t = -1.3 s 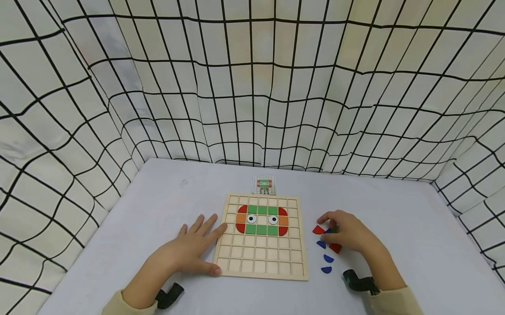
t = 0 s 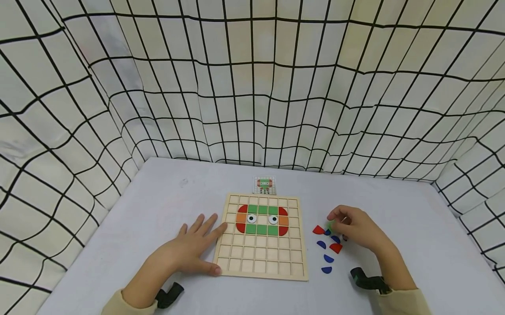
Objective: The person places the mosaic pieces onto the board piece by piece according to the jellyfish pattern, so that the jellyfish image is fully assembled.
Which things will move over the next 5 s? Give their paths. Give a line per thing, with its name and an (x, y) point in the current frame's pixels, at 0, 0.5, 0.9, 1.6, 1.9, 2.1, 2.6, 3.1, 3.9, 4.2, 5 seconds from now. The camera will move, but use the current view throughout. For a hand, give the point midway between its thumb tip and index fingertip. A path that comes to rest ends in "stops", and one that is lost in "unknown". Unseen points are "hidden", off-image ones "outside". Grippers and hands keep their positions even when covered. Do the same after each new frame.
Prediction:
green square tile: (330, 225) (309, 219) (292, 217) (262, 235) (261, 241) stops
red quarter-circle tile: (318, 230) (318, 230) (318, 230) (318, 230) (318, 230) (318, 230) (318, 230) (318, 230) (314, 232) (309, 224) (285, 225)
right hand: (320, 223) (298, 215) (282, 213) (254, 232) (253, 238) (252, 238) (267, 233) (303, 223) (307, 231) (301, 225) (275, 225)

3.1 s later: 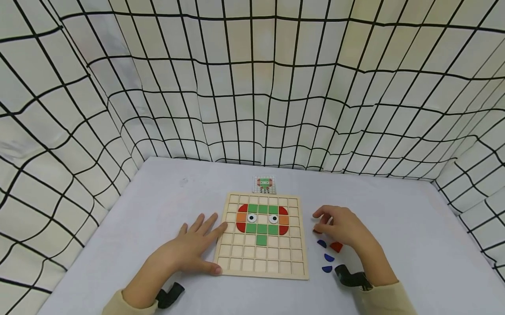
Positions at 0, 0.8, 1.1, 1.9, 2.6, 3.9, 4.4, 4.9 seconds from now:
red quarter-circle tile: (317, 231) (315, 232) (309, 223) (285, 225) (272, 239) (271, 240) (273, 240) (262, 251)
right hand: (303, 222) (307, 231) (301, 225) (275, 225) (264, 237) (264, 239) (263, 242) (262, 248)

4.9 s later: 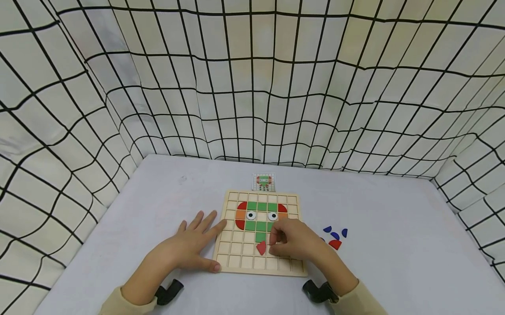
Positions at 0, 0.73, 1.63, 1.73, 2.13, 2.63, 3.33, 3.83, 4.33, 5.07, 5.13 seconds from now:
red quarter-circle tile: (261, 249) (268, 249) (271, 237) stops
red quarter-circle tile: (335, 244) (335, 244) (335, 244) (335, 244) (335, 244) (335, 244) (340, 246) (330, 235) (294, 218) (260, 225) (257, 226)
right hand: (261, 246) (254, 249) (262, 238) (266, 231) (298, 213) (324, 234) (325, 247) (315, 231) (284, 213) (250, 220) (248, 221)

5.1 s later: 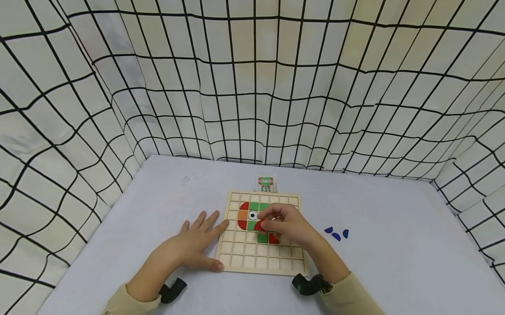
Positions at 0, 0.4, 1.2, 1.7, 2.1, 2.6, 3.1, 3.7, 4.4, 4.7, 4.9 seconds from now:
red quarter-circle tile: (260, 226) (251, 233) stops
blue semicircle tile: (346, 234) (346, 234) (346, 234) (346, 234) (346, 234) (346, 234) (345, 233) (344, 229) (298, 237) (284, 242) (278, 244)
right hand: (251, 221) (242, 229) (241, 237) (251, 225) (289, 213) (331, 217) (331, 234) (329, 231) (287, 239) (274, 243) (268, 245)

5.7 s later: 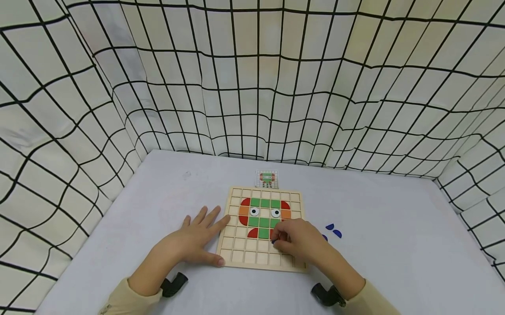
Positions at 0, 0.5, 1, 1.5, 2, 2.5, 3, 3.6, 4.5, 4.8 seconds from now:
blue semicircle tile: (337, 233) (337, 233) (337, 233) (337, 233) (337, 233) (337, 233) (336, 231) (323, 215) (291, 236) (281, 244)
right hand: (264, 243) (266, 242) (278, 230) (309, 213) (320, 212) (323, 218) (322, 230) (310, 216) (279, 237) (272, 245)

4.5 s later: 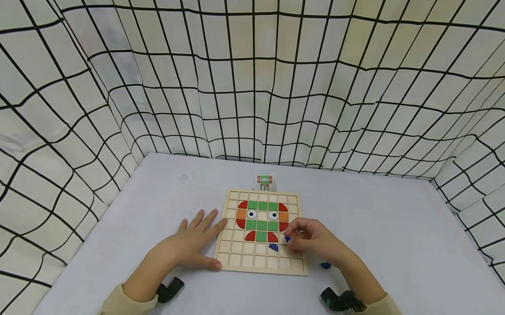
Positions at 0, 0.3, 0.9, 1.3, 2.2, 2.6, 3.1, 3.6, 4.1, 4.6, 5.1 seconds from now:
blue semicircle tile: (288, 239) (279, 247) (272, 255) (272, 257) (273, 260) stops
right hand: (277, 240) (270, 247) (263, 256) (262, 259) (260, 263) (261, 260) (260, 258) (280, 234) (311, 217) (312, 225) (312, 231)

